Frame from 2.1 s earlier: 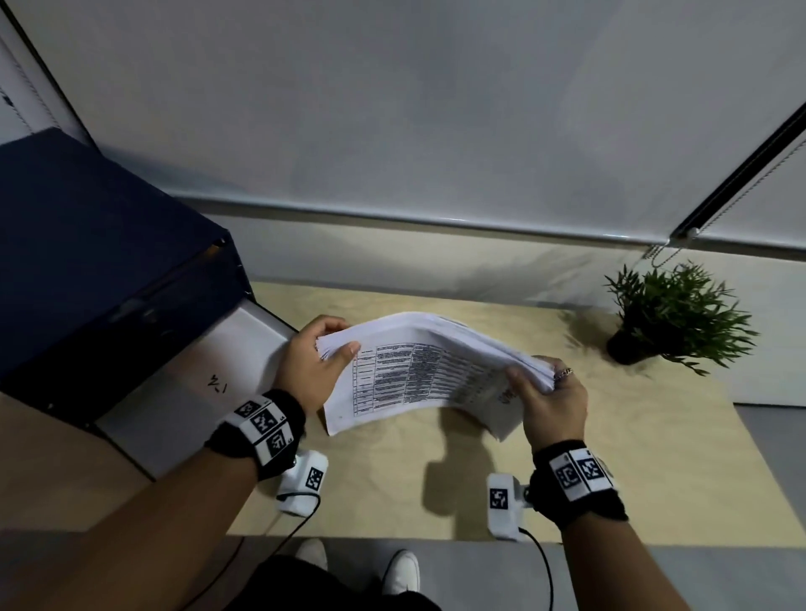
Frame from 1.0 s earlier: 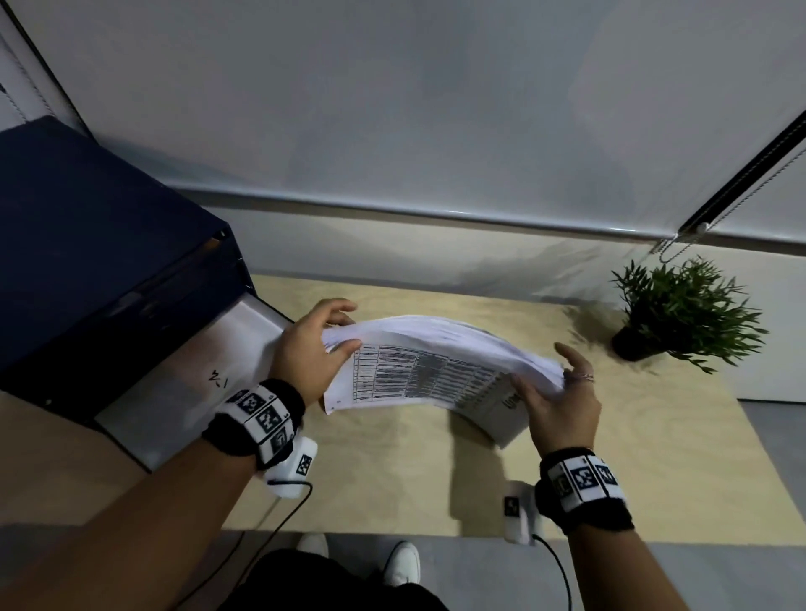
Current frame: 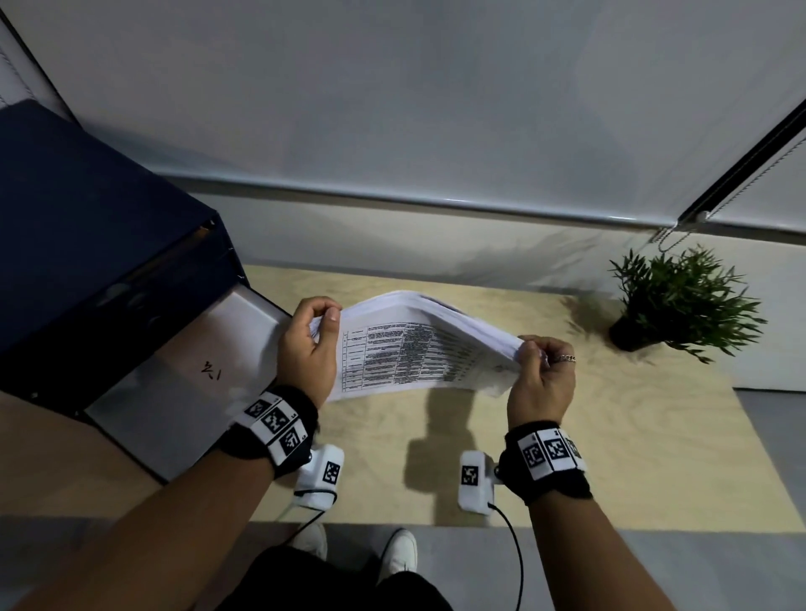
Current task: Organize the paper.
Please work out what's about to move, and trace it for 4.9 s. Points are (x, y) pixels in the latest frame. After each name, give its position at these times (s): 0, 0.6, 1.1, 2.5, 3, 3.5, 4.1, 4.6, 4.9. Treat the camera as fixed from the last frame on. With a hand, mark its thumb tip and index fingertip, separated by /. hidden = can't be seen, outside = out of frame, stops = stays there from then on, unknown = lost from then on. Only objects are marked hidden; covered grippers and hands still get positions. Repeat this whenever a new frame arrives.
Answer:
stack of printed white paper: (422, 345) (413, 345) (422, 352) (439, 342) (432, 326) (426, 320) (430, 323) stops
left hand: (332, 311)/(338, 311) (354, 316)/(353, 294) (354, 320)/(362, 298) (392, 314)/(392, 299) (392, 332)/(369, 296) (372, 240)/(368, 212) (378, 229)/(385, 230) (406, 281)/(369, 218) (401, 281)/(381, 242)
right hand: (530, 343)/(534, 345) (504, 342)/(501, 321) (519, 344)/(514, 315) (493, 354)/(540, 332) (479, 345)/(496, 321) (509, 286)/(515, 279) (531, 280)/(541, 267) (486, 314)/(544, 278) (489, 308)/(519, 286)

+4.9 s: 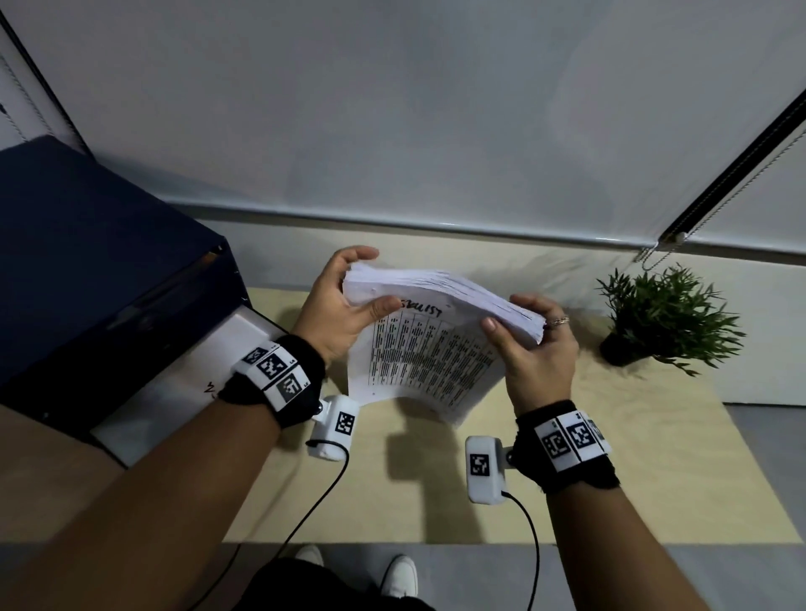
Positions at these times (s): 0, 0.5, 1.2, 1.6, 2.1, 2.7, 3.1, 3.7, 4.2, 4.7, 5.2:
stack of printed white paper: (431, 340) (432, 343) (420, 342) (420, 317) (444, 329) (432, 368) (425, 369) (427, 370) (426, 380) (442, 394) (444, 444)
left hand: (400, 300)/(380, 264) (403, 324)/(389, 303) (395, 311)/(367, 277) (395, 278)/(405, 258) (355, 308)/(345, 293) (347, 328)/(352, 329) (331, 326)/(349, 321) (373, 332)/(376, 324) (369, 337)/(380, 327) (374, 321)/(370, 294) (373, 406)/(358, 395)
right hand: (483, 324)/(510, 303) (475, 328)/(536, 295) (469, 332)/(483, 309) (453, 288)/(460, 271) (531, 340)/(545, 329) (525, 371)/(526, 369) (534, 367)/(528, 361) (518, 377)/(522, 372) (522, 377)/(513, 362) (535, 363)/(539, 364) (523, 448)/(528, 442)

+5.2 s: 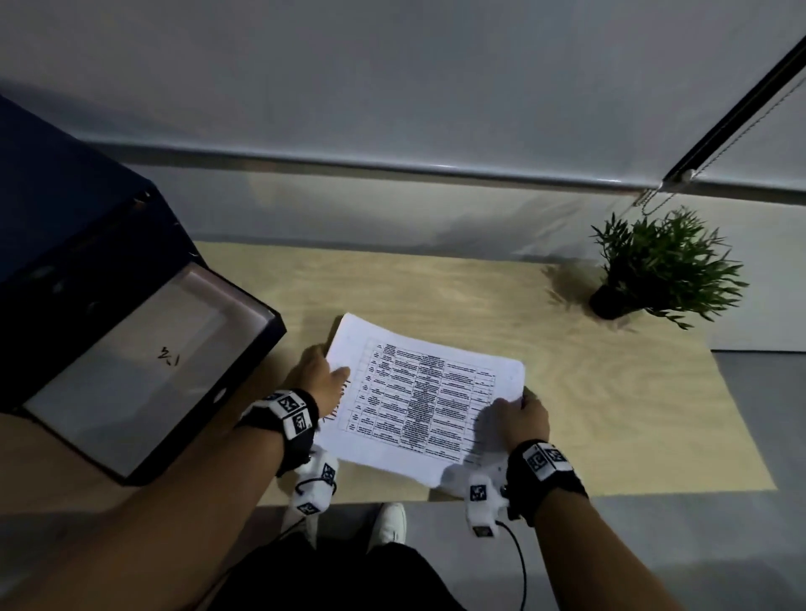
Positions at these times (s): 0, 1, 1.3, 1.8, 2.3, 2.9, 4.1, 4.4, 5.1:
stack of printed white paper: (422, 403) (416, 341) (413, 345) (412, 352) (416, 349) (414, 351) (413, 341) (423, 337) (409, 280)
left hand: (348, 367)/(333, 356) (302, 300)/(315, 309) (298, 299)/(315, 294) (335, 320)/(333, 311) (338, 322)/(337, 311) (364, 329)/(358, 301) (324, 308)/(310, 304) (324, 304)/(309, 286) (336, 266)/(328, 253)
right hand: (504, 406)/(510, 400) (524, 356)/(522, 338) (528, 357)/(519, 340) (536, 358)/(512, 339) (523, 351)/(523, 348) (493, 350)/(514, 325) (519, 346)/(524, 347) (535, 323)/(530, 315) (477, 279)/(475, 269)

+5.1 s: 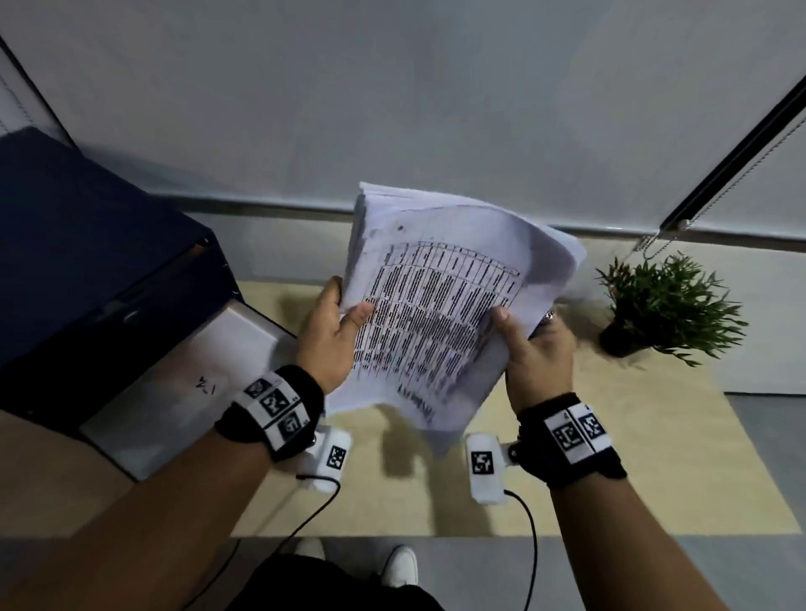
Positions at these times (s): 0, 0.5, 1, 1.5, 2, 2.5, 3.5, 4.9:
stack of printed white paper: (435, 315) (419, 335) (418, 335) (418, 339) (419, 334) (428, 339) (416, 429) (429, 367)
left hand: (369, 302)/(361, 291) (365, 313)/(349, 295) (352, 259)/(360, 251) (370, 278)/(360, 272) (396, 297)/(408, 252) (342, 306)/(338, 296) (347, 399)/(320, 392) (357, 341)/(347, 331)
right hand: (495, 315)/(495, 306) (470, 333)/(476, 312) (493, 294)/(500, 293) (471, 328)/(480, 317) (444, 303)/(452, 305) (514, 355)/(526, 344) (503, 432)/(513, 412) (522, 376)/(527, 365)

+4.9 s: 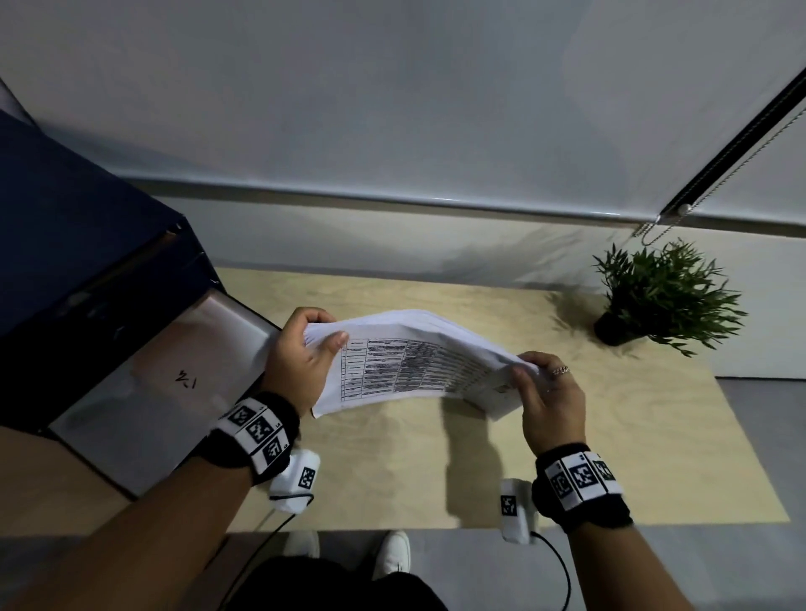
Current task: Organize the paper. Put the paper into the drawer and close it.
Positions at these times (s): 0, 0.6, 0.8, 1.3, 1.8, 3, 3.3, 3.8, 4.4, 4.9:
stack of printed white paper: (418, 360) (420, 382) (407, 440) (410, 432) (427, 353) (312, 400) (273, 411) (244, 394) (195, 381) (191, 370)
left hand: (342, 334)/(331, 324) (339, 341)/(326, 328) (340, 383)/(322, 375) (336, 369)/(319, 369) (331, 347)/(325, 334) (190, 391)/(184, 405) (149, 410)/(154, 414) (141, 411)/(146, 409) (148, 425)/(158, 414) (130, 399)/(109, 399)
right hand: (515, 369)/(520, 358) (516, 371)/(527, 358) (490, 416)/(508, 400) (507, 407)/(505, 402) (525, 374)/(528, 370) (414, 378)/(407, 373) (373, 391)/(369, 380) (331, 338)/(339, 345) (270, 340)/(279, 352) (250, 342)/(263, 331)

